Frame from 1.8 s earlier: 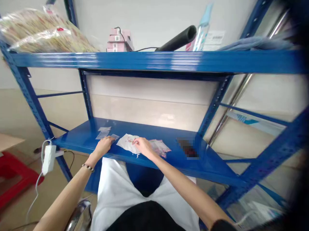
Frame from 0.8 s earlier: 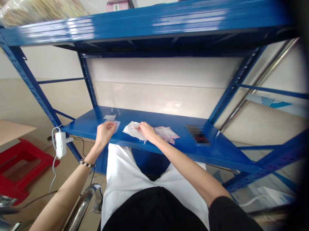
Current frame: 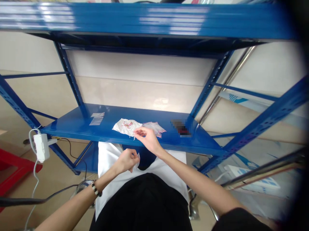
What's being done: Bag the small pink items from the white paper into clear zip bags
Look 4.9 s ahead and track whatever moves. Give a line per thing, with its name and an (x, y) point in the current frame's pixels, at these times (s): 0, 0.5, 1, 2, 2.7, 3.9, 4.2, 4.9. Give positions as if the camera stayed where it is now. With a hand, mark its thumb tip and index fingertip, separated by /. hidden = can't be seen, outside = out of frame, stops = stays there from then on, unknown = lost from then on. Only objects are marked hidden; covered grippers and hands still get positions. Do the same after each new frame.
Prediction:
clear zip bag: (138, 159) (139, 164) (140, 167) (142, 164) (145, 171) (133, 152) (138, 156) (143, 165)
left hand: (140, 159)/(137, 161) (143, 166)/(140, 164) (141, 166)/(142, 160) (145, 162)/(143, 165) (153, 175)/(154, 169) (143, 155)/(141, 153) (144, 159)/(144, 155) (145, 167)/(147, 167)
right hand: (136, 134)/(134, 133) (143, 162)/(140, 163) (146, 169)/(141, 172) (142, 172)/(143, 173) (147, 165)/(144, 166) (130, 127)/(130, 128) (137, 140)/(136, 140) (146, 164)/(146, 164)

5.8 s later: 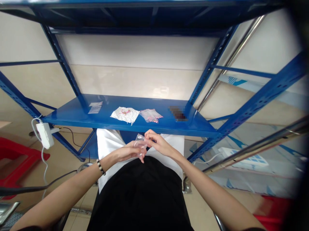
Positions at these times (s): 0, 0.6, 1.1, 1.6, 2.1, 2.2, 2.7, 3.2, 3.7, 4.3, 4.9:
clear zip bag: (141, 144) (135, 134) (130, 134) (131, 134) (137, 140) (140, 145) (141, 141) (140, 140) (141, 142) (140, 141) (135, 137)
left hand: (145, 151)/(149, 149) (139, 136)/(141, 138) (124, 123)/(138, 129) (125, 123)/(139, 128) (136, 129)/(147, 136) (140, 133)/(149, 141) (140, 134)/(148, 141) (139, 133)/(146, 140) (139, 133)/(147, 142) (141, 136)/(147, 141) (138, 135)/(141, 138)
right hand: (145, 141)/(149, 147) (142, 126)/(139, 121) (124, 114)/(125, 115) (126, 113)/(125, 115) (134, 127)/(132, 128) (142, 134)/(140, 133) (147, 135)/(146, 135) (144, 136)/(143, 137) (142, 138)/(140, 140) (144, 138)/(142, 141) (141, 127)/(140, 124)

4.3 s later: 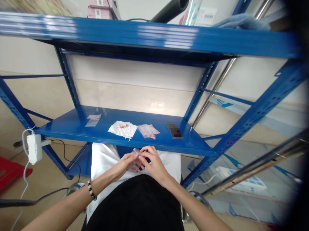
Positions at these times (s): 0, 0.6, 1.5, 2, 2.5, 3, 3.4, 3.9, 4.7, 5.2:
clear zip bag: (137, 158) (132, 155) (127, 149) (123, 147) (125, 148) (126, 149) (124, 149) (125, 153) (123, 147) (123, 147)
left hand: (138, 154)/(144, 158) (135, 152)/(138, 155) (122, 137)/(133, 143) (118, 136)/(130, 140) (119, 136)/(131, 141) (120, 137)/(133, 143) (118, 137)/(131, 142) (120, 138)/(132, 146) (121, 136)/(129, 140) (118, 135)/(129, 140)
right hand: (141, 156)/(139, 159) (139, 143)/(138, 140) (122, 125)/(121, 124) (123, 125)/(121, 125) (125, 125)/(123, 126) (126, 126)/(123, 126) (120, 127)/(120, 124) (124, 142)/(122, 139) (130, 126)/(128, 126) (128, 126)/(129, 127)

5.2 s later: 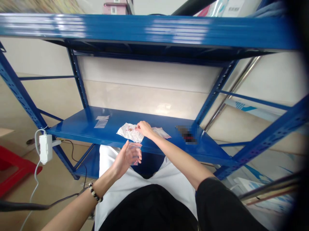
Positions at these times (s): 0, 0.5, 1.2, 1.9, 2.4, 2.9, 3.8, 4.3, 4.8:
left hand: (129, 140)/(141, 145) (127, 140)/(141, 146) (132, 140)/(142, 150) (134, 143)/(139, 142) (134, 143)/(140, 144) (128, 138)/(139, 143) (135, 147)/(142, 149) (135, 146)/(142, 148) (134, 144)/(140, 145)
right hand: (137, 129)/(138, 130) (133, 140)/(132, 141) (136, 147)/(137, 150) (140, 130)/(139, 131) (137, 128)/(137, 129) (132, 133)/(131, 133) (133, 129)/(132, 128) (129, 130)/(128, 129) (132, 123)/(131, 123)

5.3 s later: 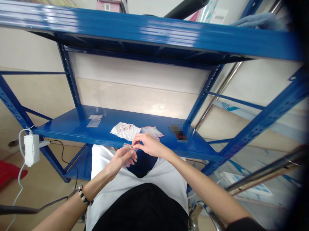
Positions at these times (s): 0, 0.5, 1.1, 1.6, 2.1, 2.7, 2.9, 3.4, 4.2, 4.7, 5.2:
clear zip bag: (129, 155) (141, 168) (143, 171) (146, 172) (144, 174) (144, 172) (144, 171) (146, 171) (145, 169) (147, 181) (143, 184)
left hand: (135, 151)/(136, 154) (146, 169)/(146, 168) (148, 169)/(152, 166) (150, 174)/(154, 164) (146, 165)/(152, 170) (145, 160)/(152, 158) (146, 164)/(150, 167) (147, 165)/(150, 168) (144, 161)/(144, 164) (148, 168)/(145, 172) (143, 169)/(142, 172)
right hand: (135, 146)/(133, 148) (143, 165)/(141, 169) (149, 166)/(147, 168) (150, 165)/(148, 170) (148, 168)/(144, 168) (149, 167)/(144, 169) (147, 169)/(147, 171) (152, 162)/(150, 165) (151, 163)/(150, 155) (148, 169)/(148, 174) (148, 172)/(158, 175)

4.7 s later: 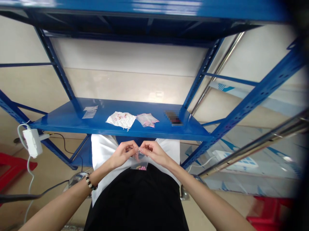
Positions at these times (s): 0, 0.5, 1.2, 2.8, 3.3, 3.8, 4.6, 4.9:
clear zip bag: (140, 160) (137, 162) (139, 155) hidden (148, 119) stops
empty clear zip bag: (89, 114) (89, 114) (89, 114) (89, 114) (91, 119) (113, 135) (140, 142) (135, 143)
left hand: (140, 149)/(139, 153) (136, 150)/(135, 153) (139, 146)/(137, 150) (134, 156)/(135, 157) (134, 158)/(143, 154) unknown
right hand: (140, 150)/(141, 154) (141, 152)/(150, 155) (139, 145)/(139, 152) (102, 104)/(101, 98) (87, 130)/(83, 123) (122, 135)/(118, 129) (145, 140)/(149, 137) (145, 140)/(149, 135)

